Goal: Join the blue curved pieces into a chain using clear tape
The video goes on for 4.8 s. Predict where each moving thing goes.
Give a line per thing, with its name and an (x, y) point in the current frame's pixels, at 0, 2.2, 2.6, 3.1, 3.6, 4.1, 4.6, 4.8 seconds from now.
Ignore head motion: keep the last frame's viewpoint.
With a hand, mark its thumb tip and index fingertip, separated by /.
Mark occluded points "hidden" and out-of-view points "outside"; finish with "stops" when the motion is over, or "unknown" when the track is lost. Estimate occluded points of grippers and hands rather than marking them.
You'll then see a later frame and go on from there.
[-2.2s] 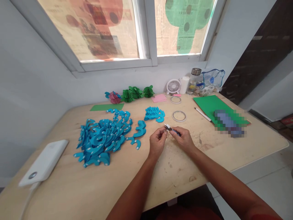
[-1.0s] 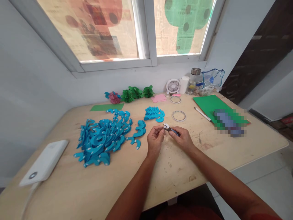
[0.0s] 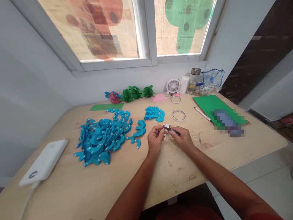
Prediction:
grey craft snips: (174, 131) (185, 123) (178, 127) (172, 131) stops
thin tape roll: (165, 131) (182, 117) stops
left hand: (165, 129)/(164, 128) (182, 124)/(183, 123) (161, 127)/(161, 125) (163, 129)/(163, 128) (163, 130)/(162, 130) (160, 128)/(157, 128) (164, 133)/(165, 125) (164, 134)/(167, 125)
right hand: (170, 132)/(168, 131) (181, 124)/(181, 121) (175, 129)/(176, 126) (169, 134)/(171, 129) (168, 135)/(170, 130) stops

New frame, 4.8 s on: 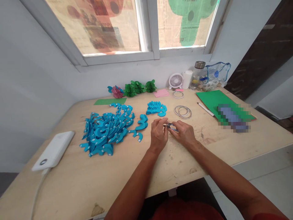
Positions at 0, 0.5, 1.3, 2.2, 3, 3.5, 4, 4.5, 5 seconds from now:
grey craft snips: (173, 127) (173, 127) (186, 120) (191, 124) stops
blue curved paper piece: (143, 123) (143, 123) (143, 123) (143, 123) (143, 123) (144, 122) (142, 120) (150, 122) (154, 123)
left hand: (166, 127)/(168, 119) (165, 127)/(167, 119) (162, 124)/(153, 116) (165, 125)/(157, 116) (154, 123)/(150, 112) (143, 129)/(143, 119) (141, 127)/(138, 117) (153, 128)/(148, 117) (148, 124)/(139, 116)
right hand: (169, 129)/(171, 126) (170, 129)/(171, 126) (183, 121)/(187, 122) (175, 125)/(172, 124) (173, 125)/(173, 127) (173, 126)/(172, 127) (173, 126)/(172, 127) (162, 118)/(164, 109) (155, 121)/(158, 111)

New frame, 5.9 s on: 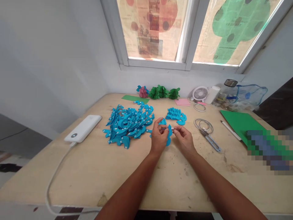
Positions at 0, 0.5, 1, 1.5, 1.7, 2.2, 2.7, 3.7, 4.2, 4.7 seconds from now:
left hand: (168, 129)/(163, 119) (170, 131)/(167, 120) (171, 131)/(167, 120) (171, 131)/(166, 120) (172, 131)/(166, 120) (171, 131)/(167, 121) (171, 130)/(164, 120) (168, 131)/(168, 120) (174, 138)/(177, 127) (169, 129)/(161, 118)

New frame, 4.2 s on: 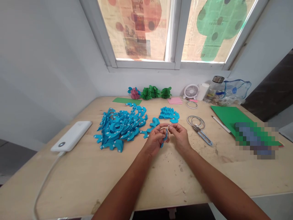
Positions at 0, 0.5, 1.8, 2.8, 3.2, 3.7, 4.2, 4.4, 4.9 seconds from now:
blue curved paper piece: (164, 137) (160, 132) (164, 129) stops
left hand: (166, 137)/(169, 126) (161, 128)/(153, 118) (164, 129)/(165, 130) (163, 131)/(163, 133) (163, 132)/(163, 134) (163, 132)/(163, 134) (163, 131)/(163, 134) (164, 131)/(163, 133) (164, 129)/(164, 132)
right hand: (170, 127)/(170, 128) (167, 130)/(167, 131) (166, 130)/(167, 132) (165, 132)/(166, 135) (166, 133)/(167, 135) (166, 133)/(167, 136) (167, 132)/(166, 134) (167, 131)/(166, 133) (169, 129)/(167, 130)

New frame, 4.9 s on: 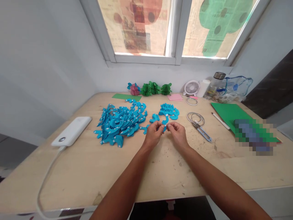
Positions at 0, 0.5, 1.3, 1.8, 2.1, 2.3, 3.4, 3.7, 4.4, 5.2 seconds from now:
blue curved paper piece: (165, 123) (166, 123) (162, 122) (164, 122) (164, 122) (164, 122) (168, 125) (170, 126) (172, 125) (170, 130)
left hand: (164, 125)/(163, 128) (165, 125)/(165, 125) (163, 125)/(163, 126) (165, 126)/(164, 124) (165, 126)/(164, 125) (165, 125)/(164, 125) (168, 127)/(165, 125) (169, 129)/(167, 129) (172, 130)/(170, 129) (169, 133)/(172, 132)
right hand: (169, 125)/(167, 126) (168, 126)/(168, 128) (198, 119)/(197, 119) (198, 124)/(198, 125) (199, 124)/(198, 126) (199, 125)/(199, 126) (169, 128)/(170, 130) (171, 129)/(172, 130) (172, 130)/(171, 132) (172, 132)/(171, 134)

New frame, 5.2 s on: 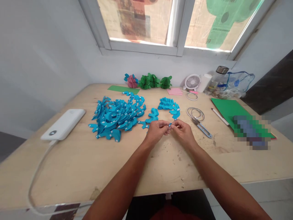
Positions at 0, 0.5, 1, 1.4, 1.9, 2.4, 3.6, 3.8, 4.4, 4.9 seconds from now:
left hand: (170, 128)/(172, 127) (169, 128)/(172, 128) (168, 129)/(172, 128) (168, 129)/(172, 128) (168, 129)/(172, 129) (169, 129)/(172, 129) (167, 128)/(168, 127) (166, 127)/(168, 126) (169, 124)/(168, 124) (169, 121)/(165, 114)

